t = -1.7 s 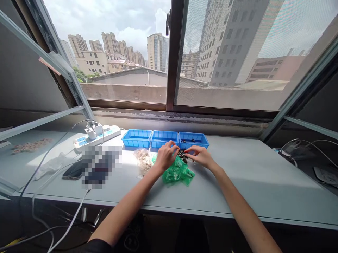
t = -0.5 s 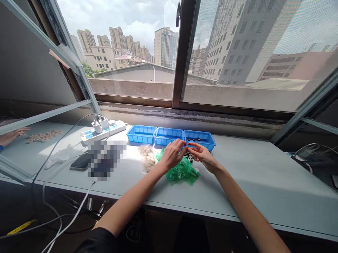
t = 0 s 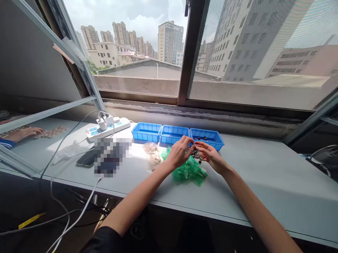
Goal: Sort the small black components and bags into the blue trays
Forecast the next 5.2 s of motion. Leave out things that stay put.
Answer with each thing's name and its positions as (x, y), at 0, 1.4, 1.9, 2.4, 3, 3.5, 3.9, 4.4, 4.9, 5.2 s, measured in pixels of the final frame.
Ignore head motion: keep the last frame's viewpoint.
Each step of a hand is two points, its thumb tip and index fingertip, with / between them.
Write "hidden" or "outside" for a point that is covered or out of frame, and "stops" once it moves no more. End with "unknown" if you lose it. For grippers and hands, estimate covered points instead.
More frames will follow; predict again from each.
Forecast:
small black component: hidden hidden hidden (200, 152) (197, 144) (196, 143) (210, 137) (214, 138) (211, 137) hidden
left hand: (194, 146)/(193, 145) (193, 146)/(189, 150) (197, 150)/(192, 154) (202, 155)/(197, 156) (196, 147)/(194, 145) (194, 147)/(193, 146) (192, 149)/(189, 152) (206, 166)/(198, 167) (208, 167)/(199, 168) (198, 152)/(191, 158)
right hand: (195, 147)/(193, 144) (205, 140)/(202, 140) (199, 159)/(196, 157) (199, 155)/(199, 157) (198, 146)/(195, 140) (198, 146)/(193, 142) (211, 135)/(207, 138) (213, 136)/(213, 138) (209, 137)/(211, 136) (202, 142)/(203, 144)

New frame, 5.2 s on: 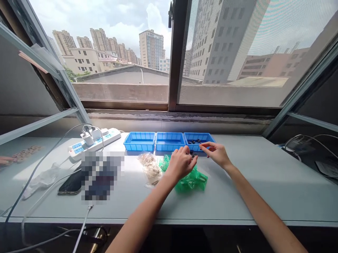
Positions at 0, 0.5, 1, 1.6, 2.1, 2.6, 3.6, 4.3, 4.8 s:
small black component: hidden (194, 155) (195, 152) (192, 150) (196, 145) (209, 141) hidden hidden hidden
small black component: hidden hidden hidden hidden hidden hidden hidden (194, 158) (194, 150)
left hand: (197, 158)/(190, 164) (193, 158)/(189, 162) (191, 155)/(188, 155) (193, 151)/(189, 153) (191, 150)/(189, 150) (189, 152)/(190, 150) (186, 152)/(187, 150) (186, 152)/(187, 151) (190, 153)/(189, 153)
right hand: (199, 147)/(199, 148) (198, 157)/(193, 157) (196, 155)/(194, 152) (194, 152)/(189, 148) (198, 145)/(193, 143) (207, 139)/(206, 140) (193, 161)/(192, 158) (195, 159)/(193, 161) (193, 151)/(192, 148)

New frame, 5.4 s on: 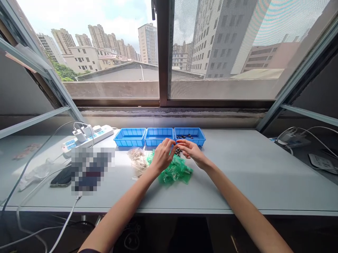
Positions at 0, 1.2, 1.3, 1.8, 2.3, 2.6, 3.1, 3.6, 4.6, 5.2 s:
small black component: hidden hidden hidden (181, 146) (176, 144) (177, 145) (195, 137) hidden hidden hidden
left hand: (175, 146)/(175, 146) (172, 147)/(173, 144) (174, 148)/(175, 146) (177, 149)/(177, 148) (175, 146)/(177, 146) (177, 147)/(176, 145) (173, 147)/(174, 144) (174, 152)/(175, 151) (177, 146)/(174, 152) (169, 137)/(162, 147)
right hand: (177, 145)/(176, 142) (186, 141)/(185, 139) (183, 148)/(182, 147) (180, 148)/(179, 145) (176, 148)/(174, 144) (178, 145)/(176, 144) (193, 135)/(195, 138) (180, 150)/(178, 146) (179, 155)/(178, 153) (179, 155)/(177, 154)

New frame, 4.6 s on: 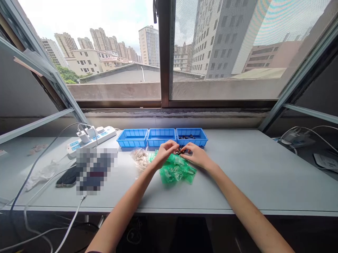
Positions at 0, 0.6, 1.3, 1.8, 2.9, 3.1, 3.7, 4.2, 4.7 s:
small black component: hidden hidden (184, 149) (185, 150) (180, 144) (179, 144) (196, 138) hidden hidden
left hand: (180, 146)/(176, 152) (172, 138)/(165, 147) (182, 153)/(179, 159) (178, 148)/(177, 149) (180, 147)/(179, 146) (178, 145)/(178, 143) (179, 149)/(175, 151) (177, 148)/(175, 150) (180, 153)/(178, 154)
right hand: (181, 155)/(181, 154) (181, 155)/(179, 154) (182, 151)/(184, 151) (183, 152)/(184, 151) (181, 147)/(178, 144) (180, 146)/(177, 144) (194, 137)/(194, 138) (190, 138)/(190, 134) (181, 153)/(183, 155)

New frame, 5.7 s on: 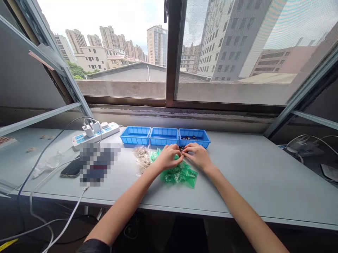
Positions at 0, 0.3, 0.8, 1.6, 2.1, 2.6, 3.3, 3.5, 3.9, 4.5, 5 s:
small black component: hidden (182, 152) (183, 155) (182, 146) (181, 146) (189, 140) (196, 138) (197, 138) (197, 138) (198, 136) hidden
left hand: (182, 157)/(180, 160) (179, 153)/(179, 156) (182, 154)/(180, 156) (181, 147)/(181, 147) (181, 146)/(179, 145) (178, 147)/(177, 148) (178, 149)/(176, 150) (178, 146)/(175, 148) (177, 145)/(175, 148) (176, 147)/(175, 149) (180, 150)/(177, 154)
right hand: (183, 153)/(182, 154) (182, 153)/(181, 155) (182, 157)/(182, 159) (182, 146)/(181, 144) (180, 148)/(177, 145) (188, 140)/(187, 142) (195, 138)/(195, 138) (196, 137)/(195, 138) (198, 137)/(196, 137) (198, 137)/(196, 136) (186, 155)/(184, 151)

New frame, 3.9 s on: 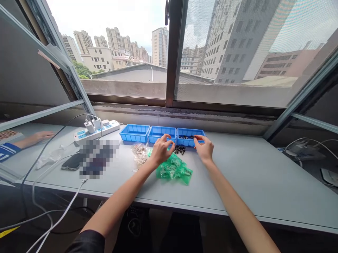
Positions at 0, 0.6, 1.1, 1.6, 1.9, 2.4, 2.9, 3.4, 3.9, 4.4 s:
left hand: (174, 144)/(172, 146) (173, 145)/(172, 147) (177, 149)/(174, 153) (181, 156)/(177, 160) (181, 159)/(178, 161) (179, 155)/(176, 157) (176, 152)/(174, 153) (175, 151)/(173, 151) (176, 148)/(176, 147) (178, 149)/(176, 149)
right hand: (194, 137)/(193, 137) (195, 137)/(193, 136) (182, 154)/(181, 150) (183, 155)/(181, 153) (181, 154)/(179, 154) (180, 154)/(180, 156) (181, 149)/(181, 153) (173, 147)/(174, 149) (177, 145)/(176, 145) (176, 145)/(176, 144)

